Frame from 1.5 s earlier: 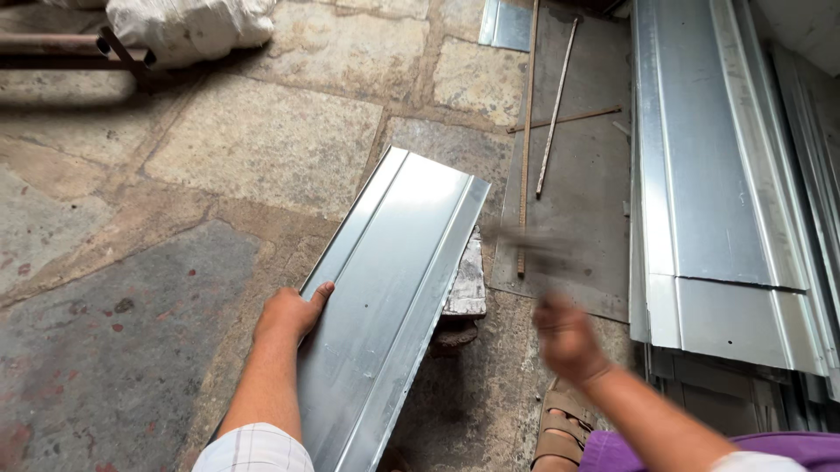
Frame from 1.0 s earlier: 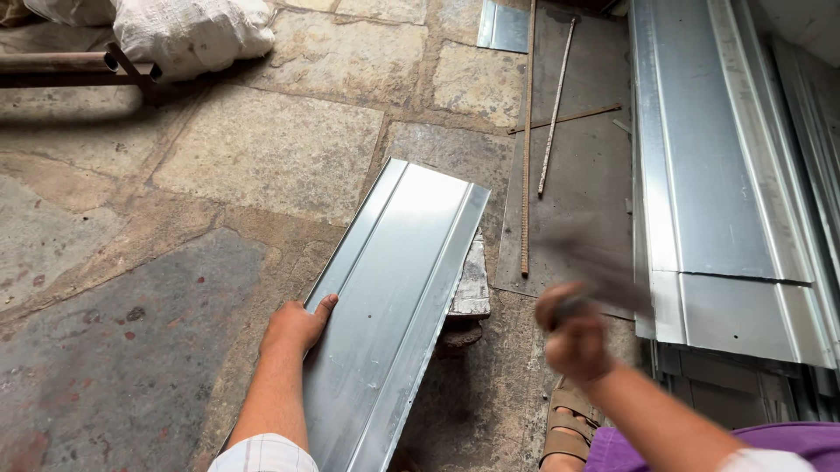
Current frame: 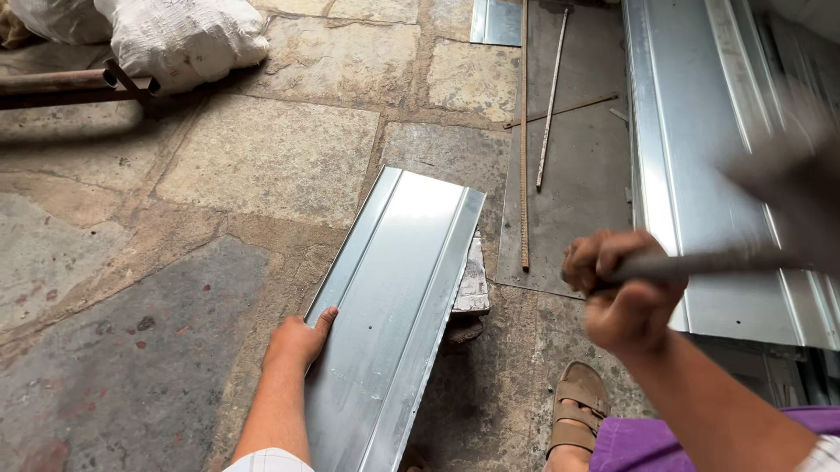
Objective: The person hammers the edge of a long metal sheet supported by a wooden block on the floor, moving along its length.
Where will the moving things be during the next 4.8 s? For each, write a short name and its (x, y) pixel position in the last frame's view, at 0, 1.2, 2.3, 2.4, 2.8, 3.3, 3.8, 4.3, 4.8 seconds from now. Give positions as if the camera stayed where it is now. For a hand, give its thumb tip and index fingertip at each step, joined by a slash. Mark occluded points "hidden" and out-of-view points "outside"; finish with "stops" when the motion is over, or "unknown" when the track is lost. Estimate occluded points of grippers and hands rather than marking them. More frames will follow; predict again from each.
long ribbed galvanized metal sheet: (381, 321) (382, 321) (378, 333) (379, 335) (380, 335) (370, 337) (363, 348) (356, 355) (354, 359)
ball-peen hammer: (755, 256) (534, 274) (574, 262) (491, 284) (696, 245) (653, 200) (541, 181) (501, 178) (500, 184)
left hand: (334, 309)/(300, 323) (329, 320)/(301, 337) (328, 335)/(296, 353) (327, 334)/(294, 352) (330, 334)/(296, 349) (317, 338)/(282, 351) (310, 354)/(277, 372) (302, 367)/(264, 386) (302, 370)/(267, 391)
right hand: (619, 289)/(588, 274) (525, 312)/(528, 319) (550, 299)/(541, 305) (508, 303)/(509, 306) (594, 280)/(581, 277) (614, 268)/(579, 261) (561, 265)/(543, 270) (534, 255)/(524, 272) (524, 247)/(521, 269)

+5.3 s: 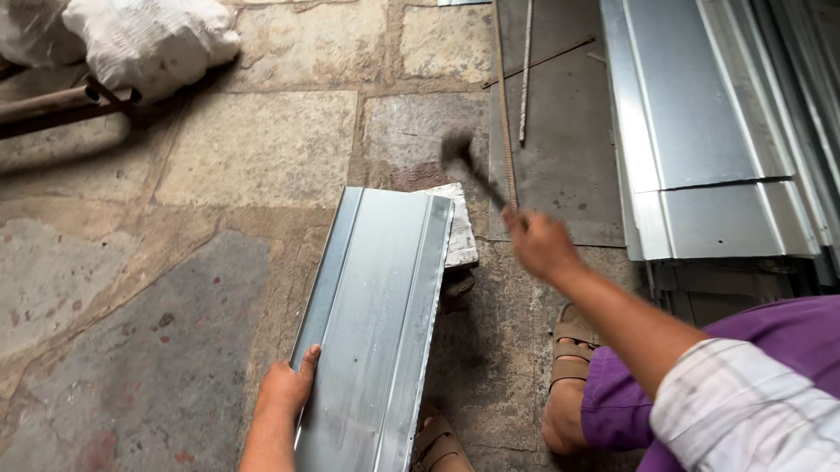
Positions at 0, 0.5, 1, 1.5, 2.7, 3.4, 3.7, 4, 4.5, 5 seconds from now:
long ribbed galvanized metal sheet: (371, 332) (368, 331) (366, 340) (362, 342) (370, 328) (379, 309) (379, 292) (385, 294) (386, 292) (388, 302)
ball-peen hammer: (478, 173) (492, 204) (473, 220) (487, 191) (483, 222) (504, 136) (481, 219) (541, 127) (515, 136) (496, 162)
left hand: (316, 347)/(292, 369) (314, 345)/(281, 364) (310, 359)/(284, 382) (308, 357)/(279, 381) (318, 348)/(285, 369) (324, 326)/(295, 349) (324, 313)/(299, 337) (330, 309)/(307, 335) stops
right hand: (505, 210)/(514, 242) (513, 230)/(516, 249) (497, 227)/(493, 238) (507, 226)/(507, 239) (504, 249)/(517, 266) (530, 204)/(532, 227) (507, 236)/(520, 250) (543, 206)/(540, 221) (537, 207)/(537, 227) (531, 219)/(537, 250)

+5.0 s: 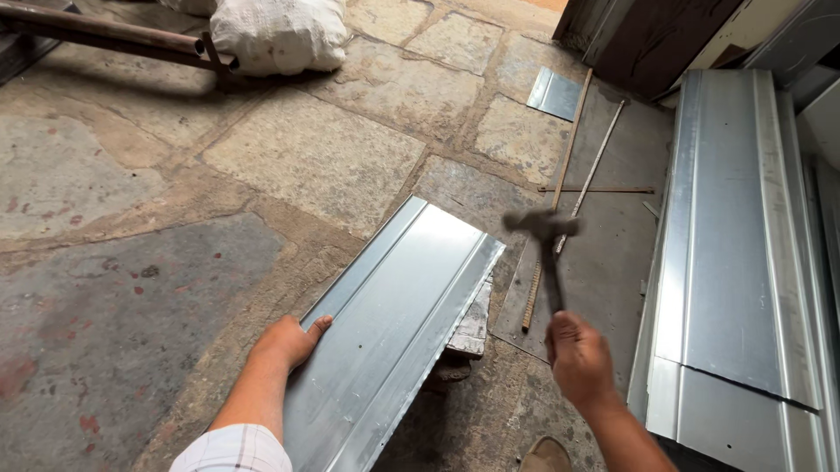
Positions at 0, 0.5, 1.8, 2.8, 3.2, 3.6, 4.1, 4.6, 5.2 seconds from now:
long ribbed galvanized metal sheet: (383, 336) (382, 331) (389, 325) (393, 302) (391, 312) (378, 318) (366, 331) (351, 319) (358, 317)
ball-peen hammer: (547, 254) (536, 256) (499, 320) (495, 326) (499, 334) (496, 334) (549, 266) (499, 307) (515, 287)
left hand: (334, 318)/(297, 329) (332, 312)/(298, 324) (356, 290)/(324, 306) (363, 271)/(329, 279) (347, 296)/(316, 270) (294, 339)/(273, 355) (289, 307)/(257, 320) (298, 287)/(263, 300) (302, 284)/(269, 301)
right hand: (560, 321)/(552, 352) (547, 323)/(543, 349) (519, 354)/(525, 376) (509, 361)/(522, 381) (515, 374)/(528, 392) (511, 374)/(523, 392) (562, 340)/(552, 367) (525, 352)/(521, 376) (532, 351)/(528, 377)

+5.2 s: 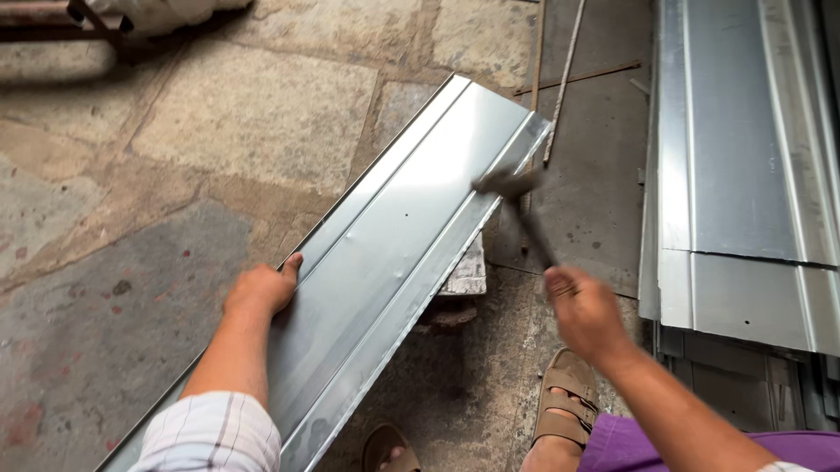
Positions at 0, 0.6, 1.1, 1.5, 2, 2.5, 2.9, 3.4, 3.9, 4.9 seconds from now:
long ribbed galvanized metal sheet: (364, 275) (371, 276) (375, 267) (380, 258) (383, 260) (385, 266) (385, 261) (386, 257) stops
ball-peen hammer: (521, 214) (534, 218) (569, 180) (513, 235) (507, 247) (505, 263) (602, 255) (642, 248) (650, 209) (626, 211)
left hand: (296, 257)/(268, 279) (315, 239)/(288, 259) (323, 229)/(297, 250) (331, 218)/(303, 238) (338, 211)/(314, 234) (343, 209)/(320, 230) (349, 204)/(325, 223) (352, 197)/(328, 218) (354, 193)/(333, 215) (357, 183)/(336, 209)
right hand: (550, 278)/(549, 303) (568, 286)/(561, 303) (585, 266)/(574, 296) (547, 278)/(553, 302) (540, 285)/(548, 311) (536, 299)/(548, 323) (588, 301)/(563, 303) (609, 297)/(579, 299) (626, 285)/(598, 291) (615, 296)/(586, 300)

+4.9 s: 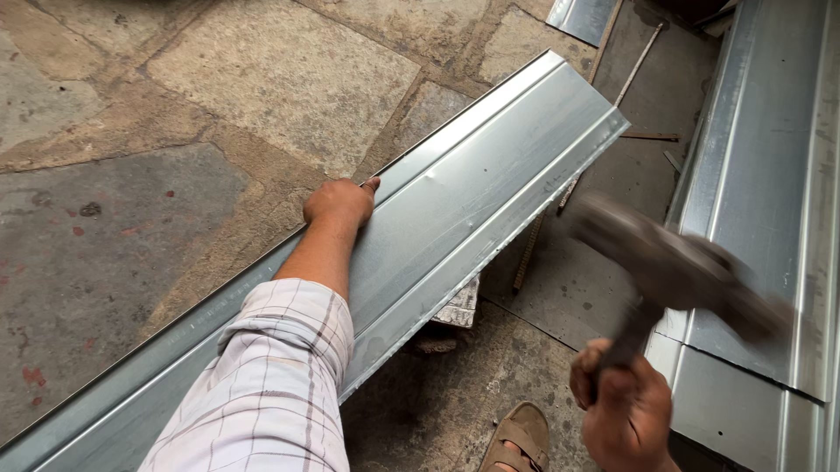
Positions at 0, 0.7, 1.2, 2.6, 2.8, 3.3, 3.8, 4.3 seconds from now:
long ribbed galvanized metal sheet: (388, 262) (399, 259) (394, 246) (367, 273) (382, 264) (388, 249) (387, 251) (386, 243)
ball-peen hammer: (654, 295) (513, 314) (490, 317) (491, 318) (597, 260) (546, 249) (513, 281) (520, 273)
left hand: (375, 178)/(345, 198) (382, 171)/(352, 189) (360, 203)/(330, 201) (302, 282)/(250, 287) (311, 267)/(257, 273) (317, 253)/(264, 261) (323, 244)/(268, 252) (333, 238)/(283, 252)
right hand: (620, 382)/(585, 373) (523, 372)/(521, 379) (505, 368)/(517, 387) (494, 365)/(504, 332) (571, 355)/(596, 316) (545, 334)/(551, 297) (517, 351)/(531, 313) (527, 347)/(530, 315)

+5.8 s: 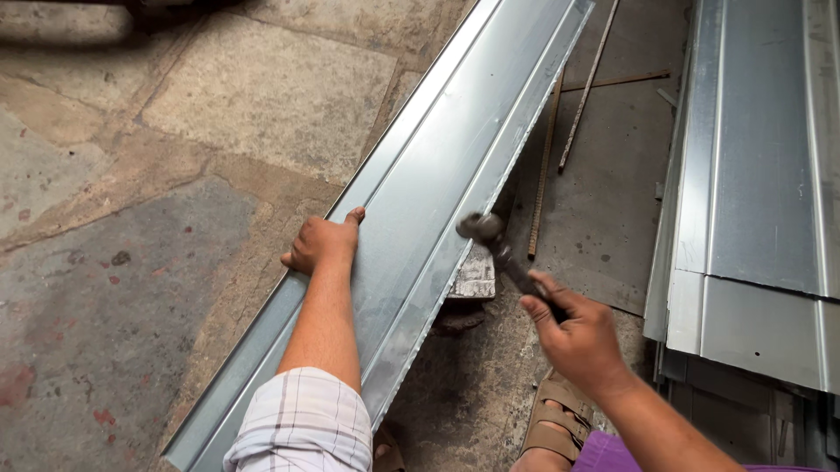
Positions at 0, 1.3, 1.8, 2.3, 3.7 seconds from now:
long ribbed galvanized metal sheet: (407, 216) (398, 232) (401, 251) (399, 241) (412, 205)
ball-peen hammer: (504, 254) (490, 275) (519, 224) (502, 250) (547, 231)
left hand: (364, 213)/(325, 235) (268, 383)/(186, 405) (286, 409)/(218, 438) (292, 397)/(231, 419) (307, 351)/(246, 368)
right hand: (527, 308)/(523, 286) (504, 308)/(515, 287) (539, 283)/(536, 261) (517, 289)/(520, 276) (541, 286)/(540, 257)

